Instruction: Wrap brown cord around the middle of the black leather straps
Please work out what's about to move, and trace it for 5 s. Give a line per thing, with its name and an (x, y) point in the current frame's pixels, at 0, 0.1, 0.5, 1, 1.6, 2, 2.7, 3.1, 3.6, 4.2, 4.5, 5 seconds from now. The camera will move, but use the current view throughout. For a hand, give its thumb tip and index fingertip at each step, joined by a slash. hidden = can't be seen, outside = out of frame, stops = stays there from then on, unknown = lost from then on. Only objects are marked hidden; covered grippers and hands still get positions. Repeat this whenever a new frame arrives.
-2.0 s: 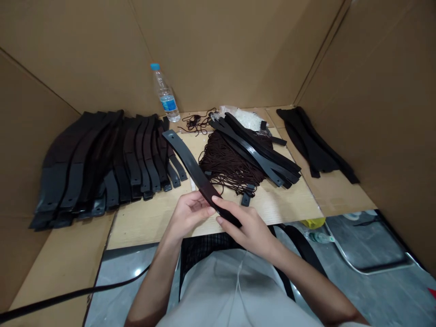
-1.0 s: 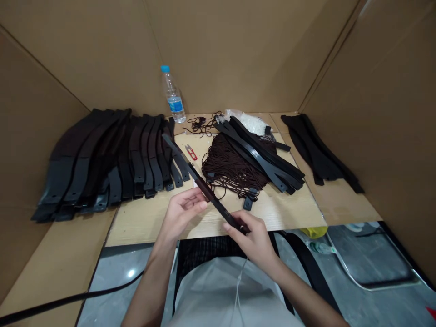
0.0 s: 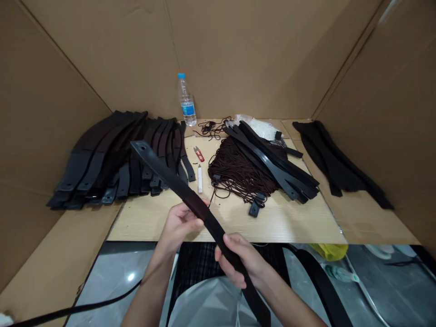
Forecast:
curved black leather strap: (202, 213) (204, 216) (199, 210) (206, 222) (202, 234) (190, 220) (189, 209) (203, 211) (205, 197) (207, 195) (206, 209) (210, 222)
brown cord: (211, 201) (210, 201) (206, 201) (209, 200) (206, 206) (198, 210) (204, 210) (208, 205) (203, 215) (204, 215) (205, 216) (212, 208)
left hand: (207, 220)/(207, 204) (207, 221)/(205, 205) (205, 222)/(200, 212) (203, 219)/(204, 213) (194, 234)/(200, 216) (194, 227)/(190, 215) (197, 220)/(193, 213) (199, 217)/(196, 207) (201, 225)/(203, 212) (201, 219)/(200, 207) (204, 215)/(206, 205) (207, 219)/(211, 209)
right hand: (223, 232)/(215, 261) (222, 233)/(213, 261) (220, 250)/(215, 254) (222, 249)/(217, 269) (226, 256)/(214, 282) (224, 260)/(215, 251) (211, 264)/(215, 242) (218, 250)/(207, 251) (230, 235)/(226, 220) (227, 236)/(221, 229) (225, 254)/(208, 256) (229, 252)/(210, 276)

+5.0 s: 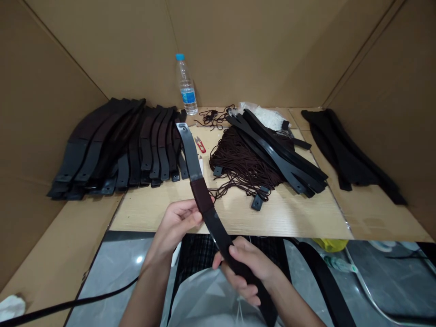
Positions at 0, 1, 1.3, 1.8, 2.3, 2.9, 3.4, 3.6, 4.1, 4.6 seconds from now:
curved black leather strap: (211, 216) (206, 196) (211, 195) (203, 203) (207, 202) (200, 203) (196, 196) (195, 189) (207, 207) (203, 195)
brown cord: (213, 202) (206, 204) (204, 201) (211, 199) (204, 202) (209, 201) (209, 196) (209, 194) (213, 196) (213, 192)
left hand: (207, 213)/(212, 202) (201, 201)/(202, 193) (202, 203)/(200, 194) (204, 209)/(208, 195) (201, 205)/(199, 194) (201, 208)/(202, 198) (202, 209)/(203, 201) (204, 204)/(202, 195) (207, 208)/(209, 201) (207, 206)/(212, 195)
right hand: (230, 247)/(211, 269) (234, 240)/(224, 230) (231, 236)/(223, 252) (232, 236)/(217, 266) (224, 247)/(222, 265) (223, 243)/(219, 243) (227, 250)/(206, 259) (224, 239)/(219, 231) (231, 237)/(213, 263) (231, 233)/(220, 248)

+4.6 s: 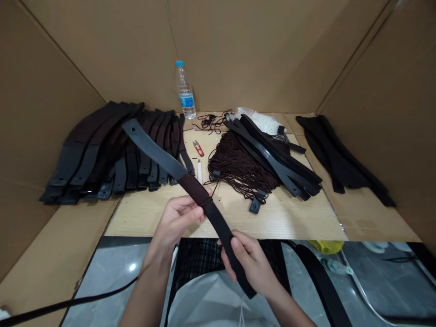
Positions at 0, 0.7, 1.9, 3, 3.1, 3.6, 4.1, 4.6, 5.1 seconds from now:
curved black leather strap: (202, 198) (195, 192) (192, 201) (196, 203) (207, 212) (198, 198) (215, 186) (220, 185) (213, 184)
brown cord: (212, 195) (208, 194) (213, 213) (215, 212) (217, 202) (215, 206) (219, 215) (223, 215) (216, 217)
left hand: (206, 209)/(211, 198) (209, 206)/(204, 200) (196, 214)/(203, 200) (202, 215)/(205, 198) (203, 220)/(213, 197) (207, 216)/(208, 197) (219, 220)/(207, 235) (224, 218)/(219, 226) (220, 225)/(195, 238)
right hand: (230, 236)/(219, 252) (231, 239)/(222, 240) (221, 247)/(216, 260) (223, 253)/(225, 273) (229, 251)/(220, 275) (223, 257)/(219, 248) (233, 240)/(226, 238) (231, 238)/(235, 234) (234, 228)/(230, 227)

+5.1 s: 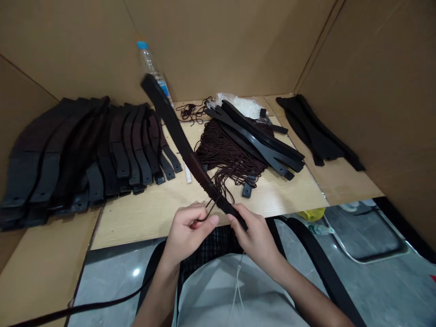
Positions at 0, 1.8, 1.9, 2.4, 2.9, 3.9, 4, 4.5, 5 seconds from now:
curved black leather strap: (202, 176) (213, 154) (210, 156) (188, 186) (197, 200) (199, 172) (198, 171) (175, 182) (207, 172)
brown cord: (210, 208) (213, 198) (211, 198) (199, 211) (210, 200) (210, 196) (210, 196) (207, 194) (217, 192)
left hand: (215, 214)/(191, 232) (203, 205)/(184, 230) (205, 202)/(185, 227) (217, 208)/(223, 197) (201, 219)/(210, 219) (221, 201)/(216, 198) (220, 203)/(220, 196) (219, 200)/(217, 195) (224, 199)/(225, 197)
right hand: (229, 215)/(225, 215) (234, 198)/(240, 206) (233, 209)/(243, 218) (205, 223)/(219, 264) (203, 214)/(206, 258) (216, 223)/(214, 227) (219, 221)/(216, 233) (223, 213)/(227, 227) (225, 216)/(220, 229)

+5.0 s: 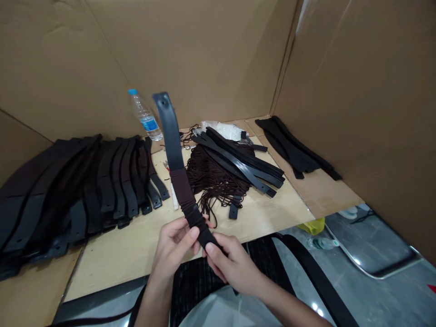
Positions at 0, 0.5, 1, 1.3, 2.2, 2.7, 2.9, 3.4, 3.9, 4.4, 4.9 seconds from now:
curved black leather strap: (187, 200) (177, 201) (178, 199) (164, 209) (176, 202) (172, 195) (175, 200) (186, 195) (201, 189) (200, 188) (208, 193)
brown cord: (197, 220) (197, 223) (193, 225) (189, 225) (198, 226) (197, 227) (202, 231) (204, 218) (215, 216) (213, 210) (212, 210)
left hand: (202, 227)/(206, 223) (199, 230)/(201, 216) (201, 231)/(204, 217) (201, 230)/(194, 227) (199, 232)/(198, 222) (205, 233)/(200, 219) (200, 231)/(203, 210) (208, 227)/(199, 205) (218, 225)/(211, 211) (223, 216)/(221, 215) (215, 213)/(212, 208)
right hand: (204, 244)/(203, 259) (204, 240)/(203, 259) (202, 248)/(206, 260) (197, 251)/(206, 257) (205, 252)/(206, 255) (202, 248)/(204, 251) (210, 238)/(205, 251) (214, 232)/(212, 239) (226, 221)/(216, 234) (224, 226)/(218, 243) (235, 225)/(221, 240)

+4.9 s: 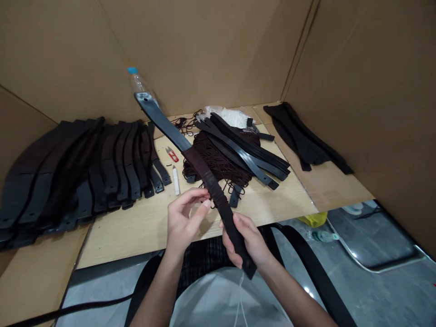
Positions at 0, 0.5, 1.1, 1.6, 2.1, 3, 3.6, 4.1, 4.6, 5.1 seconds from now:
curved black leather strap: (208, 180) (206, 181) (204, 181) (199, 185) (199, 179) (239, 164) (232, 166) (227, 166) (228, 167) (234, 163)
brown cord: (211, 197) (211, 195) (212, 197) (200, 186) (201, 180) (213, 183) (201, 184) (209, 189) (216, 181) (224, 180)
left hand: (214, 200)/(211, 195) (207, 203)/(212, 199) (219, 207)/(219, 199) (207, 185)/(211, 190) (205, 175)/(208, 178) (212, 191)/(209, 179) (192, 185)/(193, 179) (209, 196)/(207, 191) (216, 182)/(214, 180) (226, 186)/(220, 176)
right hand: (234, 213)/(219, 226) (228, 214)/(219, 230) (225, 213)/(221, 231) (220, 217)/(219, 236) (220, 214)/(217, 232) (260, 207)/(244, 214) (254, 207)/(240, 214) (251, 208)/(238, 216) (251, 207)/(239, 216) (259, 205)/(246, 213)

